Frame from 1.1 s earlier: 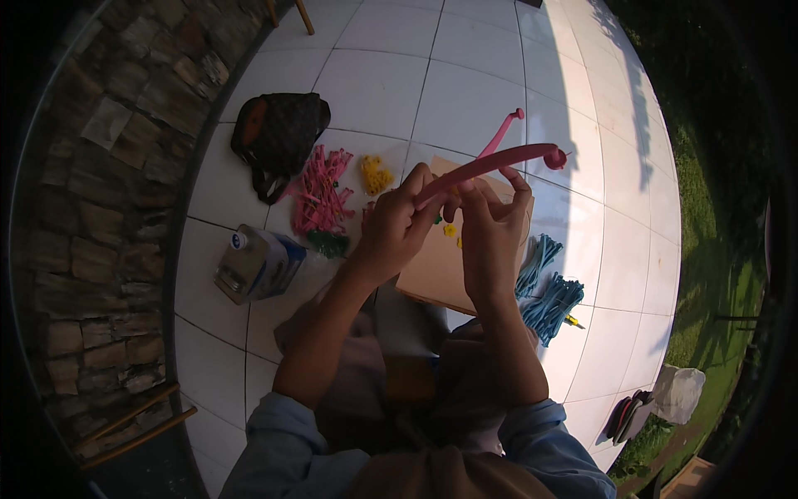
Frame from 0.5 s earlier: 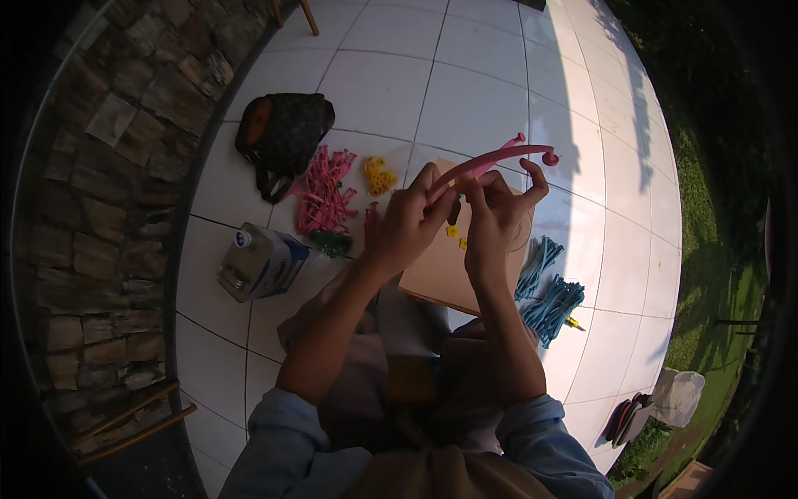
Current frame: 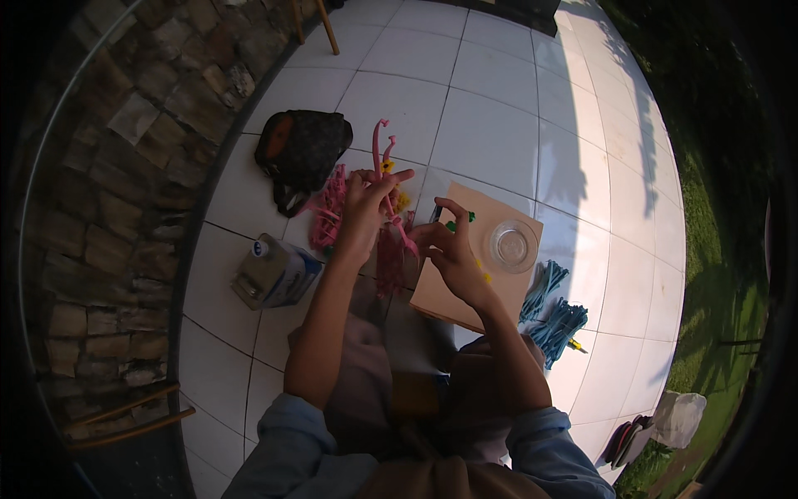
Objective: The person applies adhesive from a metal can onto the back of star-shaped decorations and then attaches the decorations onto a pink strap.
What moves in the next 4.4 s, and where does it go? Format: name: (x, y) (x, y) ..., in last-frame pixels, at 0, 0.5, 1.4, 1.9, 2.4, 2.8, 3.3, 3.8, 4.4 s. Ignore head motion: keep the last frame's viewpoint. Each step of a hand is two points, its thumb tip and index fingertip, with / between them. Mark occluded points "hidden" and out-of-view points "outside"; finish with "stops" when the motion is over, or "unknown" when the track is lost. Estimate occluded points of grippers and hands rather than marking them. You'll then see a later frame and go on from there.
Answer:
pink strap with knotted ends: (390, 206) (431, 226) (428, 210) (388, 221) (380, 206) (389, 208) (403, 211) (401, 211) (436, 197)
green star-shaped decoration: hidden (445, 238) (445, 238) (445, 238) (445, 238) (453, 229) (443, 208) (441, 202) (467, 188)
left hand: (392, 172)/(378, 179) (433, 220)/(449, 186) (406, 182)/(430, 193) (381, 173)/(392, 193) (389, 176)/(390, 193) (407, 184)/(397, 202) (435, 214)/(409, 213) (436, 213)/(412, 209) (435, 194)/(451, 204)
right hand: (426, 254)/(436, 202) (445, 230)/(455, 172) (461, 220)/(514, 180) (468, 228)/(477, 187) (454, 245)/(459, 221) (454, 240)/(462, 215) (448, 233)/(469, 203) (448, 231)/(455, 216) (484, 210)/(508, 186)

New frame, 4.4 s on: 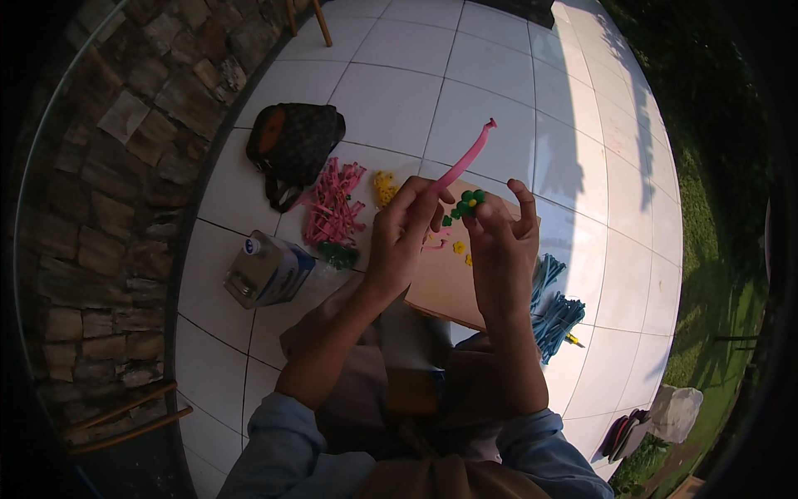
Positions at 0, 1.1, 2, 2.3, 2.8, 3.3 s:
pink strap with knotted ends: (433, 193) (458, 195) (458, 196) (454, 197) (407, 206) (330, 230)
green star-shaped decoration: (471, 202) (447, 202) (476, 205) (508, 237) hidden hidden
left hand: (432, 191)/(448, 200) (442, 208)/(446, 203) (446, 205)/(445, 208) (445, 204)/(449, 206) (418, 201)/(406, 186) (303, 198)/(293, 198)
right hand: (482, 208)/(508, 181) (473, 200)/(501, 181) (459, 192)/(510, 167) (469, 187)/(520, 165) (484, 187)/(511, 164) (346, 262)/(351, 199)

